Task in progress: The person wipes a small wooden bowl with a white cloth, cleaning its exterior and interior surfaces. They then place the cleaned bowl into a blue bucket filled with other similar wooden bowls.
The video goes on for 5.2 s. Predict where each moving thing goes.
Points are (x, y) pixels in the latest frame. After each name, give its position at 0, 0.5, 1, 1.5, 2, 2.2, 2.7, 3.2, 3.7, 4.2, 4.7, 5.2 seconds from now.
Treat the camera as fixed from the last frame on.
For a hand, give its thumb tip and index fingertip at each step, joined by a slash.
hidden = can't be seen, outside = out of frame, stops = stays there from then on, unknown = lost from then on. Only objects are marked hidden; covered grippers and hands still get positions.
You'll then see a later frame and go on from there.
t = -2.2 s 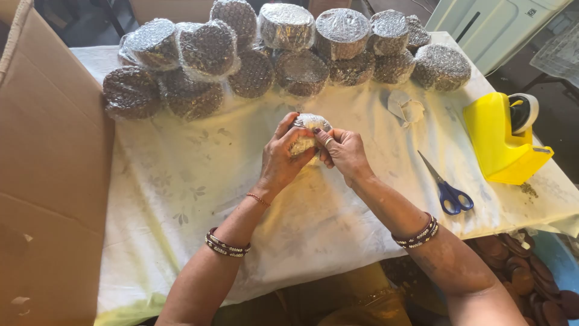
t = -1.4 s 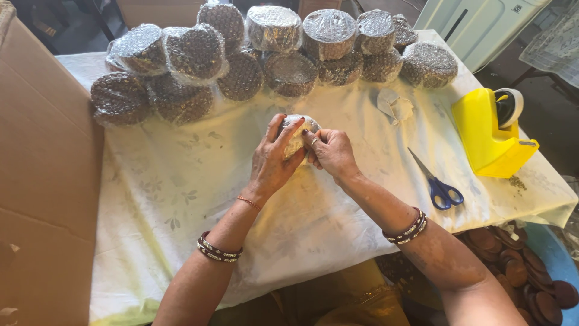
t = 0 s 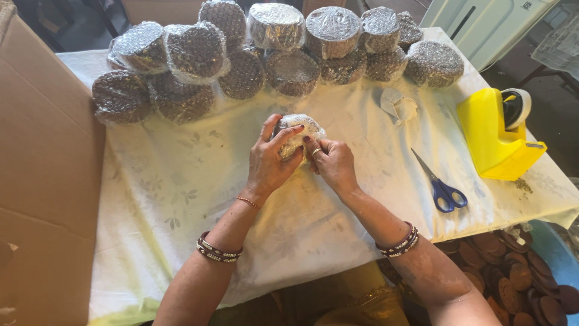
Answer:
bubble-wrapped round bundle: (299, 136) (292, 133) (289, 137) (290, 137) (289, 138) (289, 137) (303, 130) (310, 137) (271, 116) (145, 104) (136, 108) (111, 103)
left hand: (299, 152)/(299, 128) (291, 143)/(285, 122) (284, 140)/(278, 121) (286, 140)/(280, 122) (284, 137)/(279, 121) (283, 134)/(279, 119) (298, 144)/(293, 119) (303, 163)/(307, 122) (272, 125)/(260, 111) (130, 107)/(142, 106) (132, 123)/(134, 113) (119, 117)/(100, 126)
right hand: (306, 138)/(309, 161) (300, 144)/(312, 162) (299, 147)/(308, 160) (304, 153)/(308, 158) (318, 152)/(320, 137) (315, 151)/(316, 126) (318, 134)/(314, 124) (334, 127)/(320, 122) (336, 121)/(306, 135) (302, 143)/(292, 152) (260, 157)/(260, 162) (251, 166)/(254, 166)

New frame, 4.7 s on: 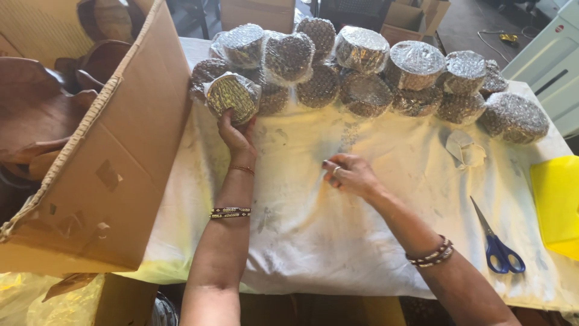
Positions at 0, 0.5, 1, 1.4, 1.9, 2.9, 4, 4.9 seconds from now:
bubble-wrapped round bundle: (233, 98) (218, 90) (204, 48) (209, 67) stops
small white cloth: (465, 150) (465, 150) (465, 150) (465, 150) (465, 150) (465, 150) (340, 146) (340, 149)
left hand: (227, 109)/(228, 102) (221, 102)/(203, 106) (197, 56)/(187, 62) (209, 78)/(179, 69) (217, 73)/(195, 69) (314, 147)/(313, 130) (310, 147)/(309, 131) unknown
right hand: (326, 163)/(324, 168) (318, 169)/(319, 170) (319, 169)/(320, 170) (318, 167)/(319, 167) (317, 167)/(319, 168) (329, 159)/(331, 159) (327, 173)/(328, 150) (333, 167)/(332, 151)

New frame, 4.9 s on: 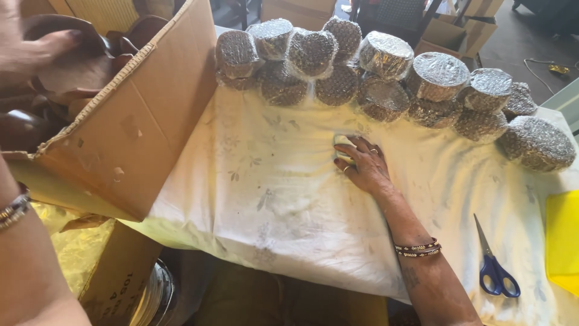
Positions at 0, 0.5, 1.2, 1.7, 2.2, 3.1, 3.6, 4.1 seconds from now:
small notched wooden bowl: (74, 60) (204, 98) (342, 139) (343, 144) (351, 145) (366, 152) (353, 156) (368, 158)
small white cloth: (344, 145) (344, 142) (386, 134) (393, 133) (348, 139) (385, 125) (349, 134) (390, 125)
right hand: (337, 163)/(338, 147) (337, 162)/(339, 146) (379, 134)/(381, 124) (392, 132)/(386, 128) (348, 145)/(352, 132) (392, 132)/(386, 122) (349, 147)/(349, 133) (395, 131)/(388, 124)

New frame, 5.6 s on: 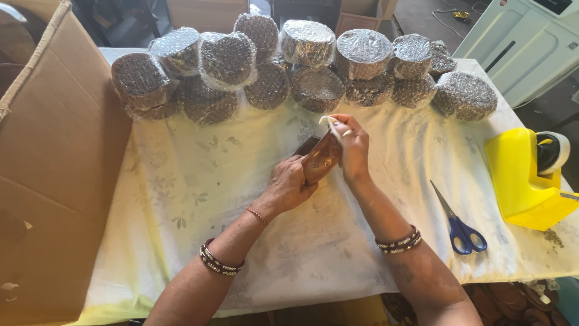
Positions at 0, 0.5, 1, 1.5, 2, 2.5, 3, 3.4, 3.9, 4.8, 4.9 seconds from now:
small notched wooden bowl: (319, 156) (323, 155) (311, 159) (310, 161) (324, 156) (317, 156) (319, 148) (304, 154) (312, 147) (322, 156) (315, 157)
small white cloth: (329, 124) (333, 124) (308, 144) (302, 148) (332, 127) (327, 130) (336, 133) (305, 143) (338, 141) (338, 133) (323, 137)
left hand: (315, 184)/(315, 164) (316, 183)/(318, 165) (316, 180)/(316, 171) (315, 181)/(310, 172) (317, 183)/(317, 164) (315, 181)/(315, 170) (322, 165)/(309, 127) (310, 155)/(309, 137) (300, 149)/(300, 131) (324, 189)/(325, 157) (324, 186)/(322, 157)
right hand: (337, 127)/(328, 120) (340, 124)/(331, 118) (310, 147)/(308, 134) (309, 151)/(307, 137) (344, 125)/(332, 121) (326, 135)/(323, 124) (342, 128)/(331, 124) (310, 149)/(310, 135) (344, 125)/(330, 124) (344, 130)/(332, 124) (336, 135)/(326, 125)

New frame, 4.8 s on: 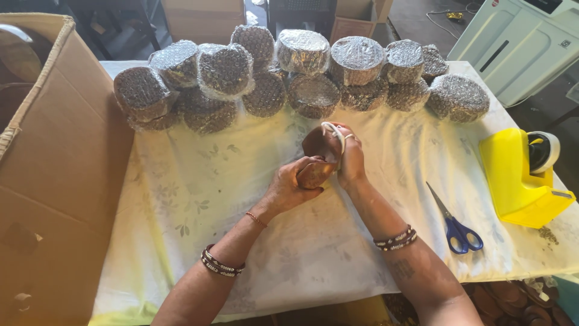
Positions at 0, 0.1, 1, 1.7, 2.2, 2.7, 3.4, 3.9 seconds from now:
small notched wooden bowl: (319, 158) (312, 159) (313, 168) (313, 165) (309, 164) (325, 160) (305, 160) (316, 158)
small white cloth: (334, 134) (320, 139) (320, 143) (320, 141) (312, 149) (338, 133) (303, 157) (329, 136)
left hand: (322, 190)/(321, 159) (322, 187)/(319, 159) (324, 189)/(323, 164) (319, 188)/(316, 176) (323, 186)/(317, 167) (321, 194)/(325, 165) (323, 176)/(309, 150) (322, 185)/(316, 165)
right hand: (340, 132)/(328, 125) (332, 137)/(322, 128) (328, 143)/(318, 134) (325, 141)/(319, 131) (319, 144)/(312, 132) (345, 129)/(330, 126) (306, 154)/(304, 140) (337, 132)/(324, 127)

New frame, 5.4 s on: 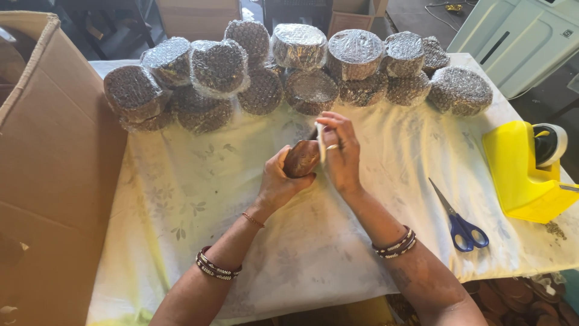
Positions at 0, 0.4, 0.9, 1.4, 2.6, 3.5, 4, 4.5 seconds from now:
small notched wooden bowl: (304, 157) (297, 159) (308, 153) (301, 163) (317, 153) (313, 157) (320, 152) (328, 155)
small white cloth: (321, 139) (306, 154) (335, 144) (301, 150) (339, 135) (324, 134) (338, 134) (353, 140)
left hand: (313, 177)/(303, 161) (314, 169)/(292, 133) (315, 168)/(297, 150) (316, 176)/(308, 168) (319, 179)/(311, 162) (320, 181)/(307, 175) (320, 180)/(303, 179) (331, 192)/(315, 139)
right hand: (328, 130)/(318, 122) (315, 140)/(310, 131) (338, 127)/(322, 125) (302, 151)/(301, 140) (344, 125)/(332, 121) (330, 132)/(325, 124) (341, 123)/(331, 118) (362, 122)/(354, 125)

